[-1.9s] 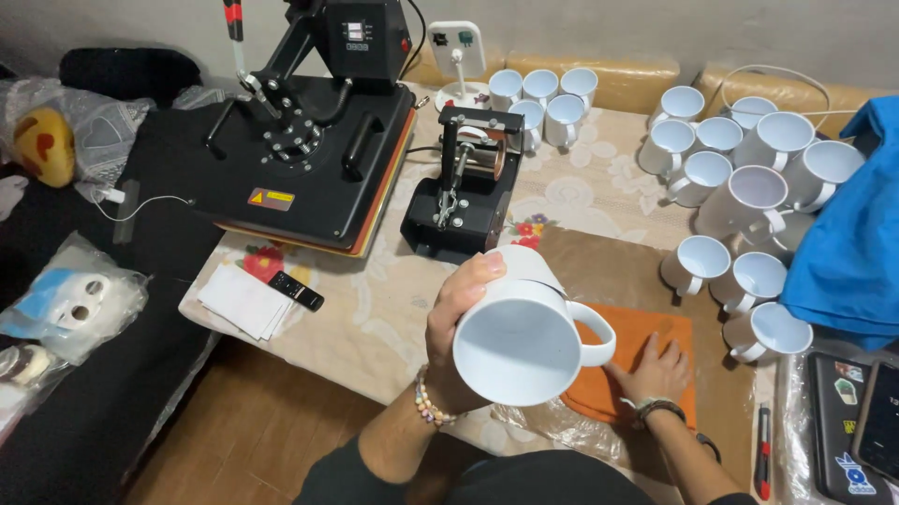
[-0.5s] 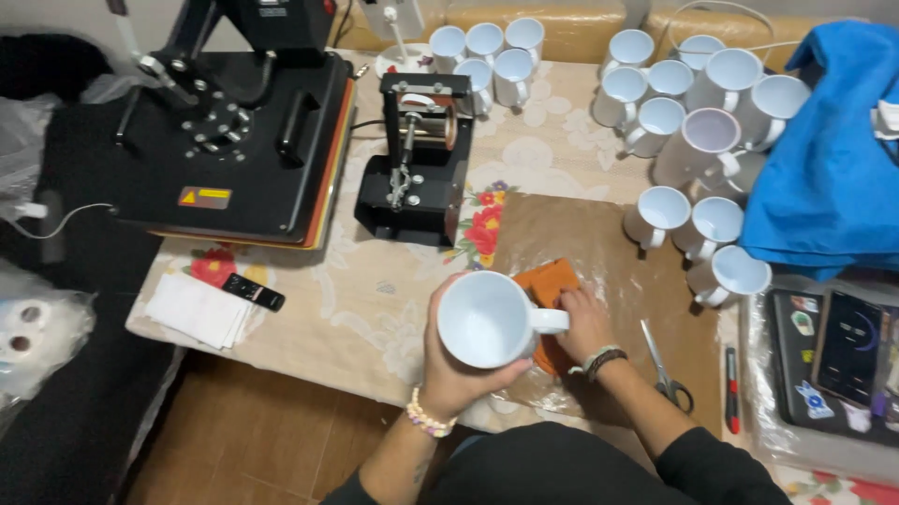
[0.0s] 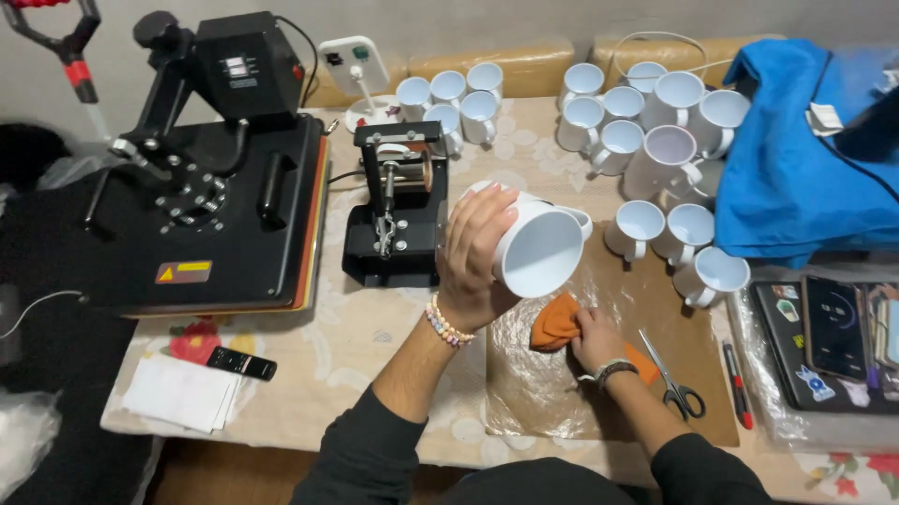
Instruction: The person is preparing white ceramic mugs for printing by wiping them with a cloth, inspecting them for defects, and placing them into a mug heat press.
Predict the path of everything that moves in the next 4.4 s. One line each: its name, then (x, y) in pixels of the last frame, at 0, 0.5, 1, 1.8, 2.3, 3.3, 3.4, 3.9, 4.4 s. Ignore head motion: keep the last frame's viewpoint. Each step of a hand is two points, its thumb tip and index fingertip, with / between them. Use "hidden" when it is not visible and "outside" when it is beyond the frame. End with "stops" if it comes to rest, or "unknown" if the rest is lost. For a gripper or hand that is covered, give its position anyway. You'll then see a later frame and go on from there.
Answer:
white mug wrapped in transfer paper: (528, 245) (547, 241) (533, 278) (529, 301) (513, 293) (463, 270) (463, 275) (491, 280) (487, 291)
orange cloth: (570, 331) (652, 310) (612, 353) (643, 334) (543, 389) (670, 332) (662, 343) (651, 374) (553, 385)
left hand: (551, 266)/(515, 213) (562, 262)/(545, 205) (552, 286)/(575, 262) (554, 308)/(576, 293) (536, 307)/(553, 292) (509, 294)/(424, 236) (510, 300)/(424, 242) (523, 315)/(525, 298) (521, 306)/(533, 299)
right hand: (573, 334)/(573, 314) (664, 319)/(683, 268) (558, 280)/(550, 290) (536, 312)/(525, 310) (502, 294)/(495, 279) (681, 296)/(662, 258) (685, 290)/(655, 260) (524, 329)/(520, 322) (512, 296)/(501, 296)

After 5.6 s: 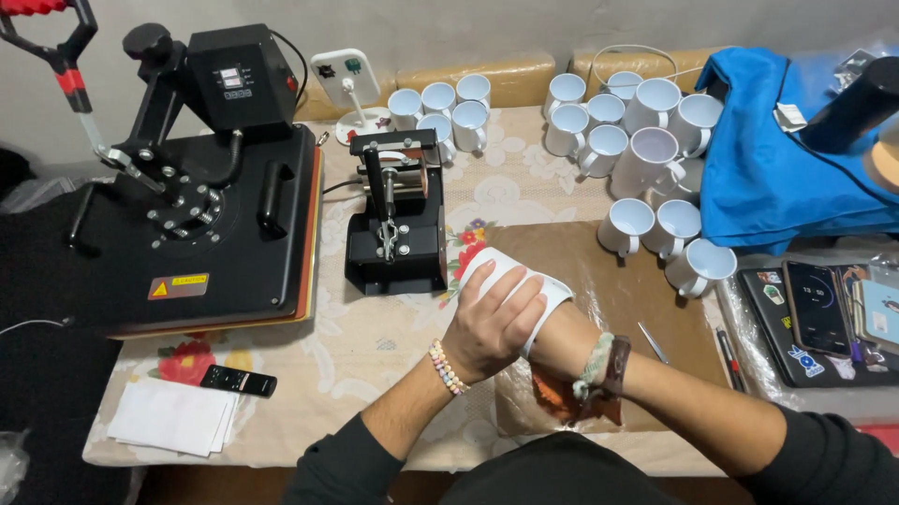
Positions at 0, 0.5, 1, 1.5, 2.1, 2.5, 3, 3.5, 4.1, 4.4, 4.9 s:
white mug wrapped in transfer paper: (513, 299) (475, 301) (489, 318) (492, 331) (520, 328) (592, 331) (676, 334) (630, 306) (557, 311) (546, 315) (548, 336)
orange cloth: (566, 396) (633, 308) (653, 350) stops
left hand: (534, 311)/(546, 297) (512, 321)/(446, 266) (474, 328)/(466, 271) (504, 366)/(464, 285) (541, 352)/(492, 281) (627, 389)/(566, 279) (701, 389)/(664, 303) (671, 353)/(657, 336) (570, 350)/(519, 304) (574, 344)/(500, 288) (580, 389)/(531, 302)
right hand: (505, 314)/(502, 301) (631, 301)/(635, 257) (552, 360)/(556, 288) (544, 342)/(536, 324) (581, 320)/(567, 328) (628, 293)/(618, 314) (703, 292)/(698, 300) (658, 287)/(669, 286) (593, 329)/(594, 331) (586, 349)/(591, 355) (617, 364)/(608, 365)

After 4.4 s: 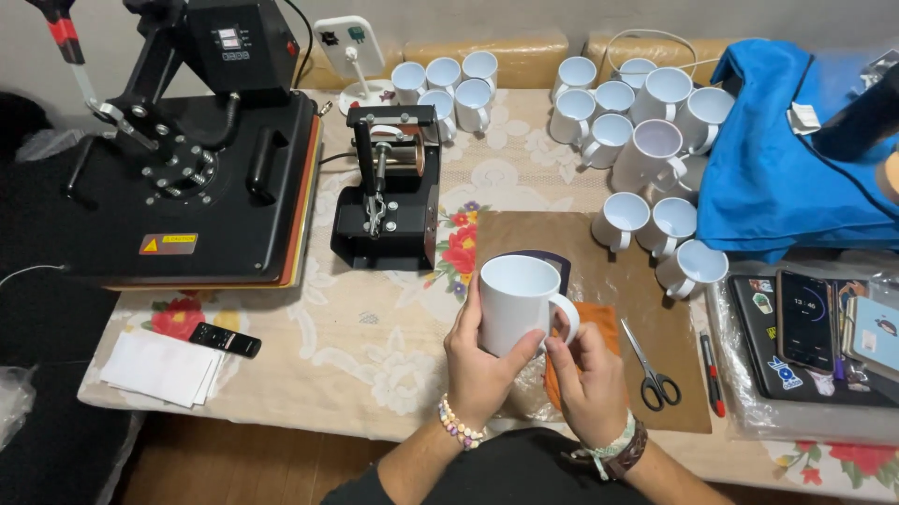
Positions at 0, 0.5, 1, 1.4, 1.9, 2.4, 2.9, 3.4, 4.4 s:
white mug wrapped in transfer paper: (517, 304) (514, 326) (494, 323) (497, 339) (502, 348) (506, 362) (531, 457) (547, 468) (509, 348)
left hand: (539, 336)/(473, 273) (533, 380)/(501, 290) (475, 334)/(505, 291) (458, 340)/(521, 308) (465, 357)/(541, 318) (542, 430)/(491, 306) (505, 461)/(521, 431) (525, 467)/(558, 458) (551, 406)/(495, 309)
right hand: (554, 342)/(559, 349) (580, 360)/(573, 360) (551, 389)/(617, 331) (526, 384)/(541, 336) (540, 390)/(551, 356) (593, 389)/(578, 339) (627, 479)/(620, 425) (625, 479)/(606, 431) (588, 321)/(567, 297)

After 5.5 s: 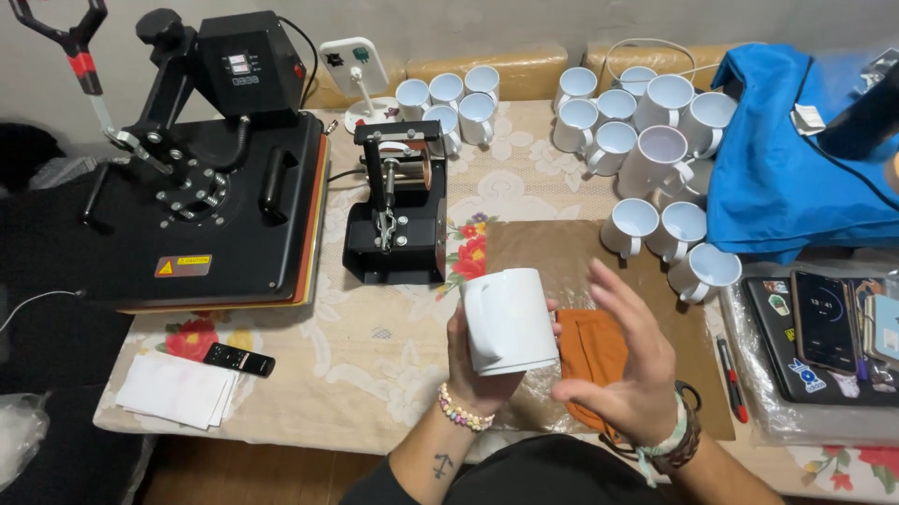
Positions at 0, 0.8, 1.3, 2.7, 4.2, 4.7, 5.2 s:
white mug wrapped in transfer paper: (508, 321) (509, 344) (516, 349) (487, 329) (504, 359) (512, 369) (510, 369)
orange cloth: (591, 358) (591, 358) (591, 358) (594, 369) (644, 344) (631, 346) (626, 364)
left hand: (468, 307)/(529, 287) (475, 338)/(542, 312) (478, 347)/(550, 314) (491, 362)/(473, 292) (529, 384)/(480, 326) (539, 395)/(490, 335) (536, 395)/(488, 334)
right hand: (549, 397)/(589, 292) (533, 383)/(531, 349) (549, 402)/(543, 388) (570, 343)/(596, 312) (640, 324)/(630, 298) (627, 326)/(620, 302) (608, 334)/(604, 296)

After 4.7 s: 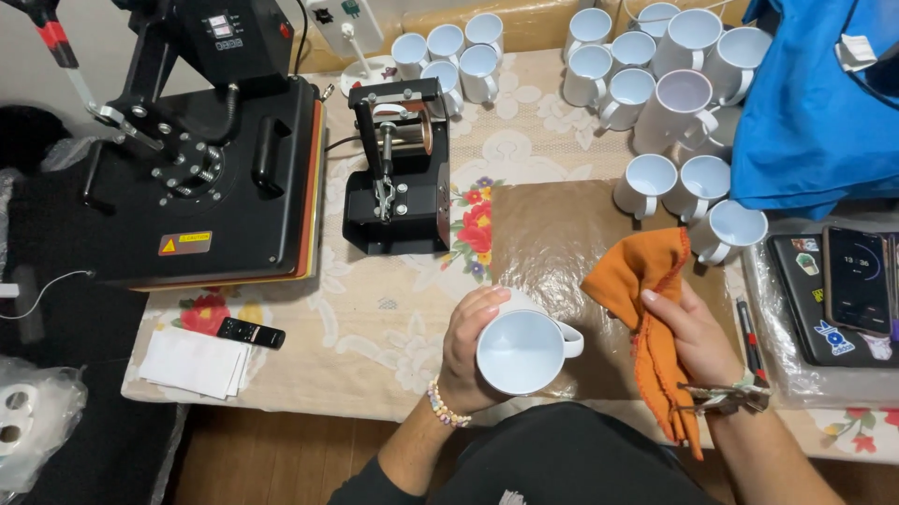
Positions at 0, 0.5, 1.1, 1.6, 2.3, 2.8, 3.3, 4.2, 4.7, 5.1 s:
white mug wrapped in transfer paper: (520, 346) (518, 345) (530, 346) (519, 332) (519, 282) (512, 276) (512, 276) (512, 276) (517, 278) (525, 278)
orange cloth: (649, 316) (643, 333) (587, 296) (587, 296) (615, 312) (584, 282) (607, 323) (756, 346) (753, 322) (744, 265)
left hand: (548, 372)/(495, 312) (546, 372)/(493, 310) (550, 381)/(505, 309) (534, 360)/(515, 294) (530, 309)/(510, 255) (555, 285)/(561, 266) (559, 318)/(577, 307) (753, 388)/(736, 333) (542, 309)/(479, 265) (516, 287)/(514, 260)
right hand: (645, 296)/(638, 270) (624, 305)/(620, 264) (579, 339)/(566, 340) (558, 341)/(557, 332) (627, 314)/(627, 294) (570, 362)/(574, 316) (654, 315)/(649, 301) (696, 422)/(675, 413) unknown

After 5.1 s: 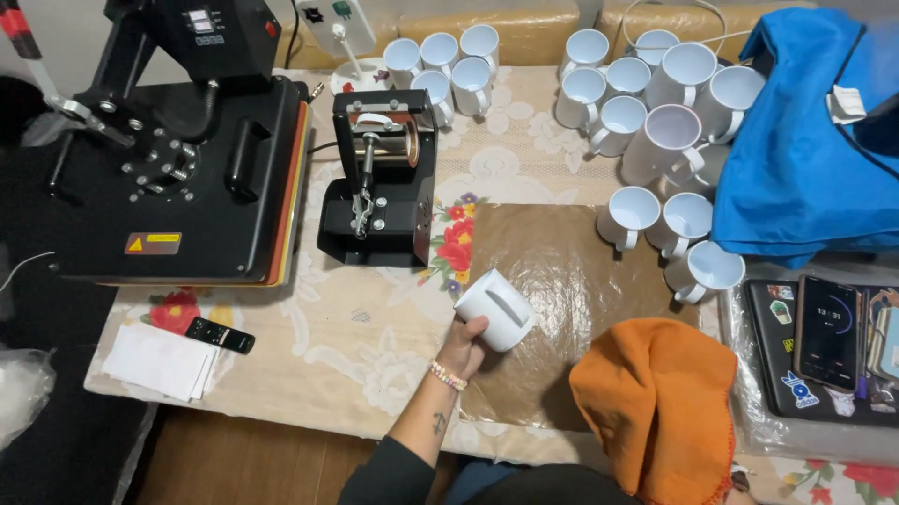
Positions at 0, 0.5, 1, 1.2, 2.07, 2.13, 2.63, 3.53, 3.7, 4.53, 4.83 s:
white mug wrapped in transfer paper: (494, 310) (471, 398) (467, 431) (467, 443) (475, 456) (477, 454) (480, 430) (506, 394) (497, 382) (485, 390) (501, 439)
orange cloth: (657, 404) (671, 418) (630, 410) (627, 381) outside stops
left hand: (485, 320)/(488, 288) (410, 381)/(519, 357) (398, 408)/(519, 384) (395, 422)/(524, 391) (399, 448)/(545, 435) (404, 443)/(547, 431) (408, 418)/(543, 371) (475, 424)/(521, 329) (482, 410)/(505, 317) (512, 469)/(461, 324) outside/(459, 388)
right hand: (690, 482)/(689, 461) (679, 375)/(682, 376) (664, 353)/(638, 349) (654, 341)/(640, 333) outside outside/(490, 502) outside outside/(576, 492) (562, 449)/(603, 392) (587, 404)/(577, 380) (600, 396)/(579, 362)

